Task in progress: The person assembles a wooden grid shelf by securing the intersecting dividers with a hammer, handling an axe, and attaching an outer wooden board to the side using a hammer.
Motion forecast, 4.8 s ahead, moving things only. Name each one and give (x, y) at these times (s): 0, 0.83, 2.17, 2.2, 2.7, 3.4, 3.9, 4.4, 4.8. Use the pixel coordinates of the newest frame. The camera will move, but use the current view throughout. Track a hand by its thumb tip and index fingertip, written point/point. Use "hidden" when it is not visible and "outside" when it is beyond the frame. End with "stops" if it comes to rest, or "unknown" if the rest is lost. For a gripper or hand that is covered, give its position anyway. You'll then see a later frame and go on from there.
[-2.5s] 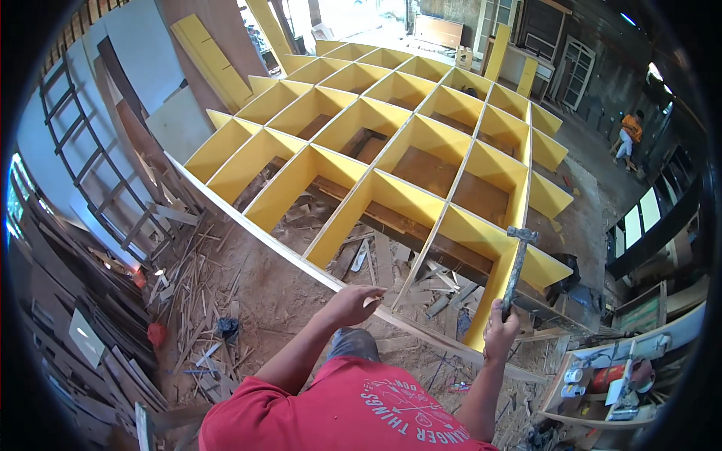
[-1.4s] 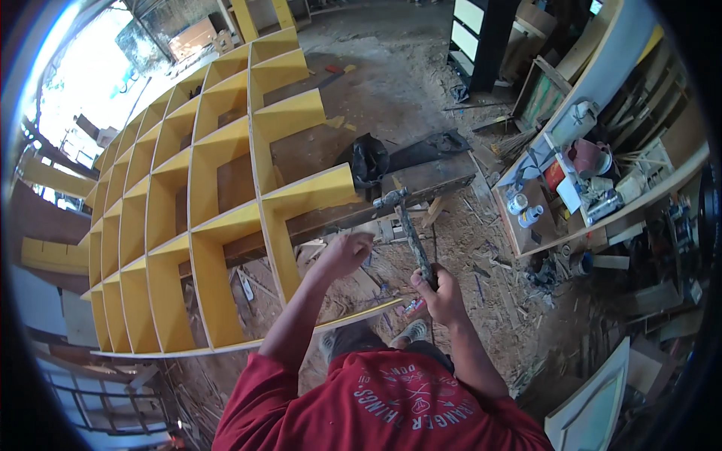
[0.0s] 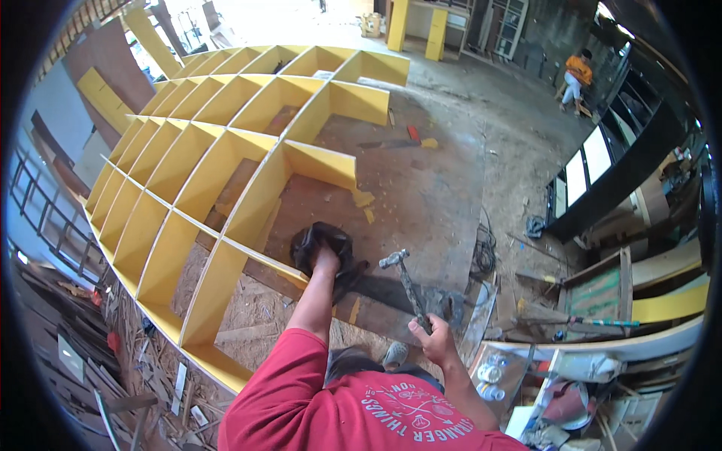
metal hammer: (408, 288) (412, 260) (499, 304) (503, 304) (533, 250) (533, 149) (500, 98) (460, 67) (417, 51)
left hand: (335, 255)/(317, 235) (352, 267)/(351, 258) (359, 269)/(360, 260) (361, 273)/(361, 263) (482, 269)/(480, 261) (531, 138)/(521, 137) (496, 96)/(488, 100) (456, 63)/(448, 67) (418, 48)/(409, 50)
right hand: (412, 325)/(416, 325) (423, 293)/(426, 294) (497, 338)/(494, 339) (503, 336)/(500, 338) (540, 276)/(536, 280) (545, 165)/(547, 169) (513, 100)/(513, 102) (473, 68)/(473, 70) (427, 52)/(425, 53)

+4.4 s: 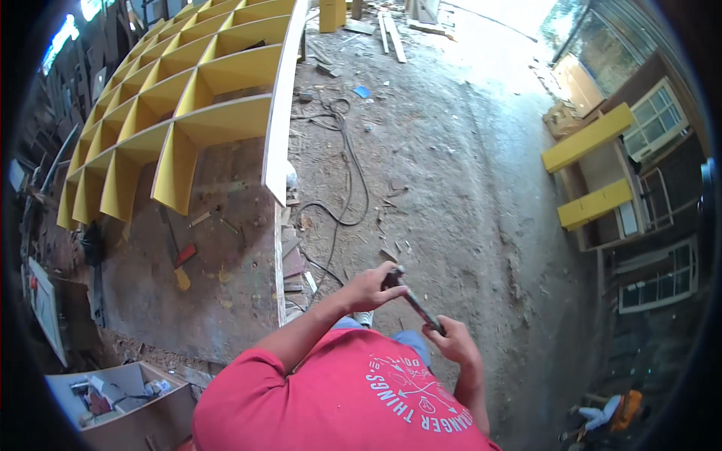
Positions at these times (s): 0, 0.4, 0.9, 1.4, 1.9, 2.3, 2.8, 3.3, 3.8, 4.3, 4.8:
metal hammer: (412, 300) (420, 187) (398, 83) (344, 33) (318, 13) (300, 11) (293, 12) (297, 14) (292, 23) (310, 39) (338, 55)
left hand: (404, 289)/(394, 271) (416, 183)/(406, 170) (350, 73)/(342, 72) (242, 67)/(241, 71) (239, 99)/(237, 106) (238, 103)/(238, 110) (238, 101)/(239, 108) (238, 79)/(233, 79) (284, 33)/(285, 36) (332, 46)/(329, 47) (351, 62)/(347, 65)
right hand: (422, 330)/(430, 328) (441, 207)/(443, 205) (414, 89)/(423, 89) (357, 35)/(365, 37) (331, 13)/(337, 16) (312, 10)/(318, 12) (305, 11)/(311, 13) (310, 13)/(316, 15) (309, 19)/(312, 24) (328, 37)/(331, 40) (361, 50)/(361, 54)

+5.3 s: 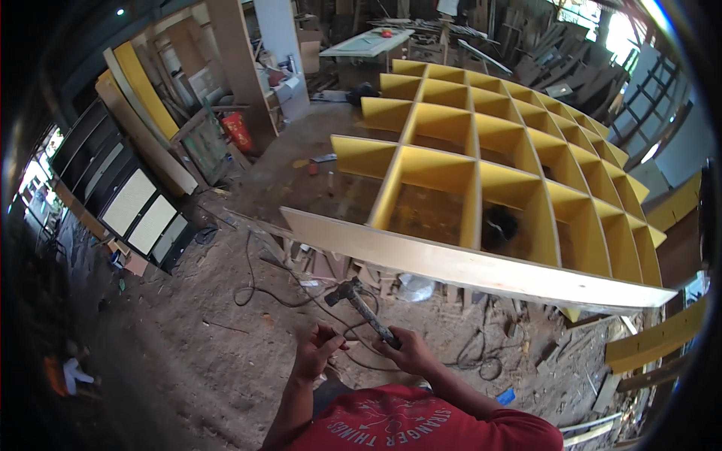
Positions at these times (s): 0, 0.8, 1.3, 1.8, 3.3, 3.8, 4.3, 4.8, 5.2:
metal hammer: (364, 311) (201, 239) (169, 202) (174, 165) (287, 70) (316, 56) (353, 48) (384, 44) (415, 44)
left hand: (339, 339)/(335, 332) (183, 252)/(186, 246) (155, 210)/(160, 211) (166, 160)/(167, 167) (283, 66)/(281, 69) (311, 51)/(309, 53) (353, 44)/(352, 47) (387, 39)/(386, 42) (418, 39)/(417, 42)
right hand: (375, 346)/(385, 345) (206, 249)/(217, 252) (174, 202)/(179, 204) (172, 173)/(180, 176) (283, 74)/(288, 78) (315, 59)/(319, 62) (347, 51)/(350, 55) (376, 47)/(377, 51) (408, 45)/(409, 50)

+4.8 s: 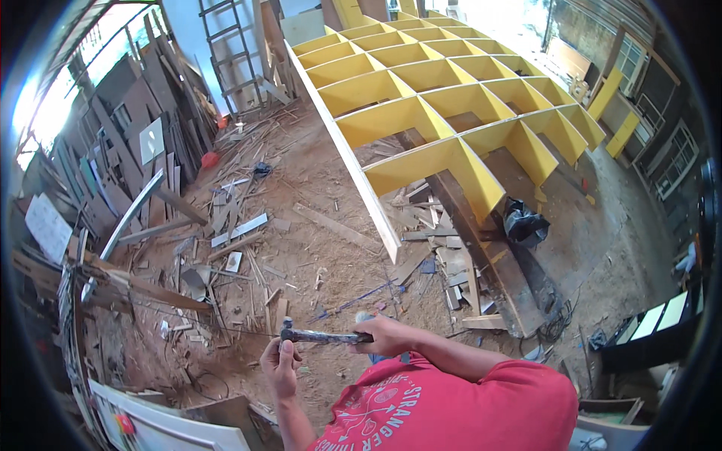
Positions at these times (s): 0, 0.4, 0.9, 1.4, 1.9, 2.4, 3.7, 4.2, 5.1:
metal hammer: (319, 337) (264, 245) (261, 167) (247, 108) (272, 65) (342, 49) (420, 84) (412, 61) (344, 35)
small dark axe: hidden hidden hidden hidden hidden hidden (417, 84) (407, 61) (341, 36)
left hand: (286, 340)/(294, 343) (234, 244)/(241, 249) (242, 163)/(246, 168) (236, 107)/(238, 109) (258, 70)/(261, 70) (291, 85)/(296, 86) (308, 86)/(312, 92) (310, 89)/(315, 95) (291, 84)/(292, 90)
right hand: (353, 352)/(357, 343) (288, 258)/(297, 255) (274, 175)/(280, 177) (252, 113)/(259, 115) (270, 70)/(273, 74) (330, 56)/(327, 60) (414, 85)/(418, 90) (406, 62)/(411, 66) (329, 44)/(332, 46)

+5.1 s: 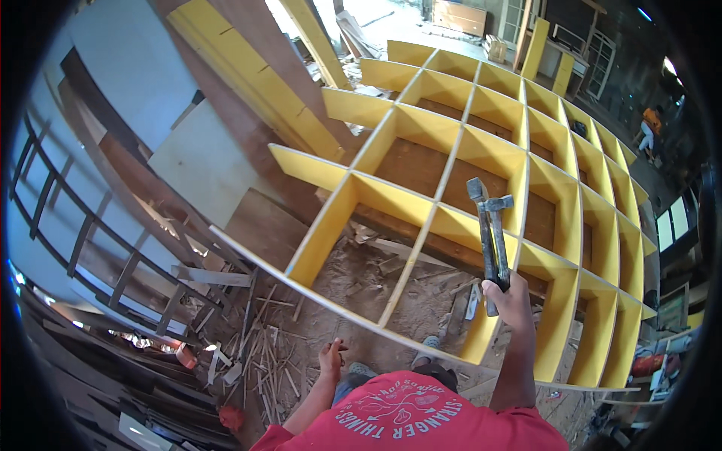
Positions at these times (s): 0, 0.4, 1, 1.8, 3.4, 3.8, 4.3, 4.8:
metal hammer: (498, 237) (413, 226) (333, 164) (274, 194) (349, 146) (351, 167) (390, 108) (388, 103)
small dark axe: (486, 239) (401, 234) (329, 172) (269, 196) (347, 149) (350, 170) (348, 151) (348, 151)
left hand: (337, 339)/(343, 342) (252, 319)/(258, 320) (205, 275)/(209, 277) (218, 190)/(220, 191) (392, 107)/(388, 109) (390, 118)/(390, 116) stops
right hand: (485, 284)/(492, 285) (399, 276)/(408, 279) (320, 193)/(324, 203) (243, 217)/(255, 225) (323, 148)/(336, 160) (332, 168)/(343, 179) (370, 112)/(373, 121) (368, 107)/(371, 116)

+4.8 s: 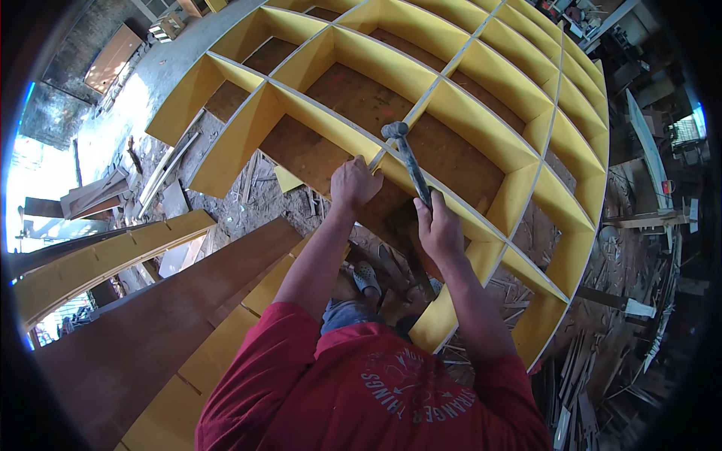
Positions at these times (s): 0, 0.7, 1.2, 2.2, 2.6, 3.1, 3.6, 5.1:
metal hammer: (411, 163) (412, 165) (412, 162) (462, 200) (446, 172) (424, 147) (441, 124) (483, 111)
left hand: (379, 171)/(362, 169) (382, 172)/(364, 171) (364, 160)/(359, 158) (385, 139)/(382, 135) (385, 139)/(382, 136) (391, 143)/(389, 140) (390, 142)/(387, 137) (374, 171)/(366, 170)
right hand: (418, 200)/(426, 199) (420, 192)/(431, 193) (422, 189)/(433, 187) (459, 232)/(459, 231) (448, 205)/(454, 206) (438, 177)/(443, 156) (449, 160)/(454, 143) (484, 155)/(482, 162)

